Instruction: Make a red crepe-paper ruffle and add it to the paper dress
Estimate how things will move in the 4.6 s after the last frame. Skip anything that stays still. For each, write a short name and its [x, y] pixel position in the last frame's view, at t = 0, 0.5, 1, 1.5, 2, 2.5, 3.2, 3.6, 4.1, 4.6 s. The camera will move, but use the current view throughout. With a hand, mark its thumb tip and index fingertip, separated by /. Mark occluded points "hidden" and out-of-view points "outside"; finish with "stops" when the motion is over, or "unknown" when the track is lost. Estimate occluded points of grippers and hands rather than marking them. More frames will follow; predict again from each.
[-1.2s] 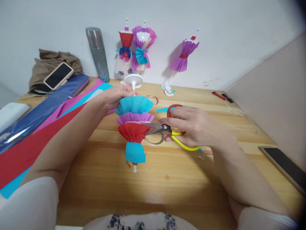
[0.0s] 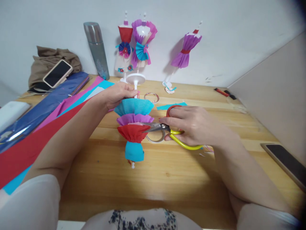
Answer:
scissors with red and yellow handles: [170, 129] [169, 130] [168, 130] [164, 132] [172, 126] [170, 127] [170, 128] [171, 127] stops
left hand: [138, 94]/[133, 99] [139, 92]/[132, 99] [143, 94]/[138, 98] [144, 95]/[137, 103] [136, 86]/[130, 91] [138, 90]/[132, 96] [140, 91]/[131, 96] [140, 90]/[132, 96] [138, 90]/[132, 95] [137, 91]/[132, 96]

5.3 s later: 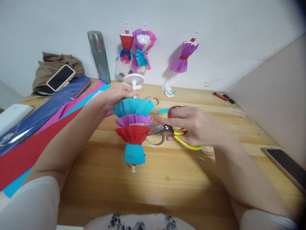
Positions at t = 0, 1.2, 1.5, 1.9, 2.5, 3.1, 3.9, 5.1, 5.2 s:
right hand: [165, 133]/[155, 122] [161, 139]/[151, 127] [161, 138]/[150, 126] [161, 140]/[151, 127] [160, 140]/[153, 131] stops

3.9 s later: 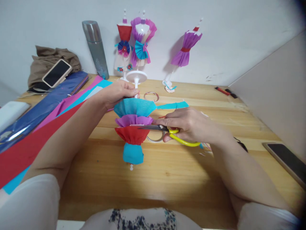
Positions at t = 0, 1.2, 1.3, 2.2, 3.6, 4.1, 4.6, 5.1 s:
right hand: [160, 136]/[151, 126] [160, 138]/[153, 127] [160, 137]/[153, 127] [157, 139]/[157, 134] [157, 138]/[156, 132] [158, 140]/[153, 130] [159, 139]/[155, 130] [158, 139]/[154, 132]

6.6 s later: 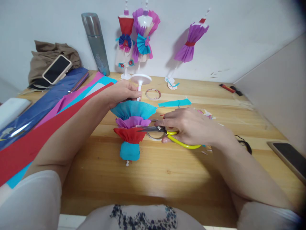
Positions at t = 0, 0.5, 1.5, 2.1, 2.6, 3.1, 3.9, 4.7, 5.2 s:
scissors with red and yellow handles: [165, 130] [167, 132] [165, 132] [163, 132] [164, 132] [163, 131] [161, 133] stops
right hand: [158, 138]/[155, 131] [160, 141]/[155, 132] [158, 141]/[156, 133] [157, 144]/[155, 134] [157, 143]/[154, 134] [157, 139]/[155, 133] [154, 142]/[152, 133] unknown

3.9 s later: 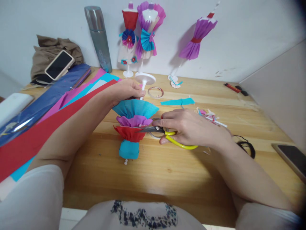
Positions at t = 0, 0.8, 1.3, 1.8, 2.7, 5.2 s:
mini mannequin in tiered blue, red and purple paper dress: [133, 126] [132, 126] [133, 125] [132, 124] [131, 124] [141, 76]
scissors with red and yellow handles: [164, 131] [163, 130] [162, 130] [162, 128] [161, 125] [146, 138]
left hand: [143, 94]/[138, 100] [144, 95]/[138, 101] [145, 95]/[135, 99] [145, 94]/[134, 98] [145, 95]/[134, 99] [121, 60]/[116, 51]

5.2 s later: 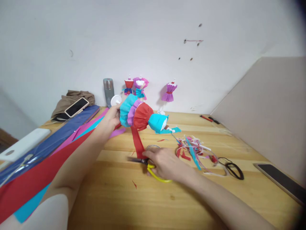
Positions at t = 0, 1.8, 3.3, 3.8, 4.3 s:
mini mannequin in tiered blue, red and purple paper dress: [140, 115] [154, 116] [164, 132] [165, 124] [166, 126]
scissors with red and yellow handles: [147, 164] [147, 172] stops
left hand: [127, 106]/[125, 102] [135, 112]/[137, 113] unknown
right hand: [148, 167]/[145, 159] [184, 119]/[184, 122] [194, 113]/[192, 112] [177, 129]/[176, 127] [180, 129]/[175, 123]

